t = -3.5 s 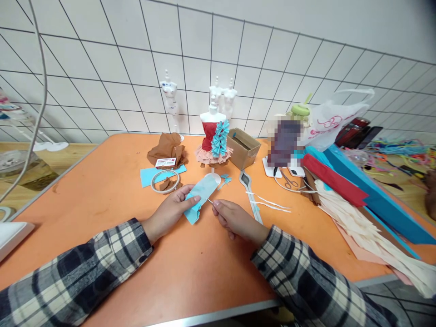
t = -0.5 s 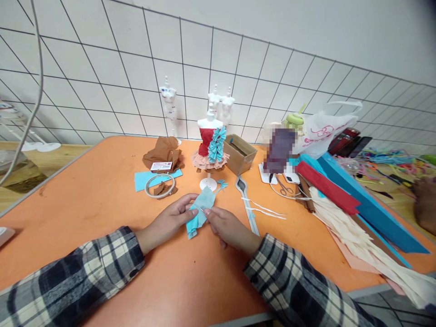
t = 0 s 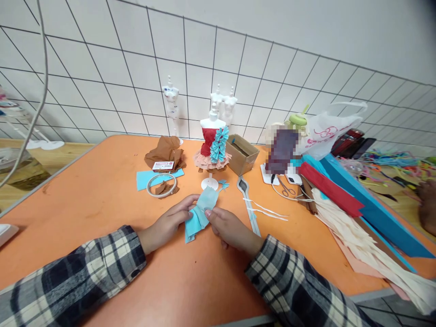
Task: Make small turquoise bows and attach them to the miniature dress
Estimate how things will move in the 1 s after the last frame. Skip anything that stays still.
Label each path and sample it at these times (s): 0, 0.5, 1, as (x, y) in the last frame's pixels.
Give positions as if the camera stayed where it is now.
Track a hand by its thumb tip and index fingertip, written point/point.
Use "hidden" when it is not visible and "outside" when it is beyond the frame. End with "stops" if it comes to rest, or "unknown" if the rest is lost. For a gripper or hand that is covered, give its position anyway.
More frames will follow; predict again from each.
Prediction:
left hand: (197, 212)/(208, 200) (201, 209)/(205, 197) (200, 209)/(203, 190)

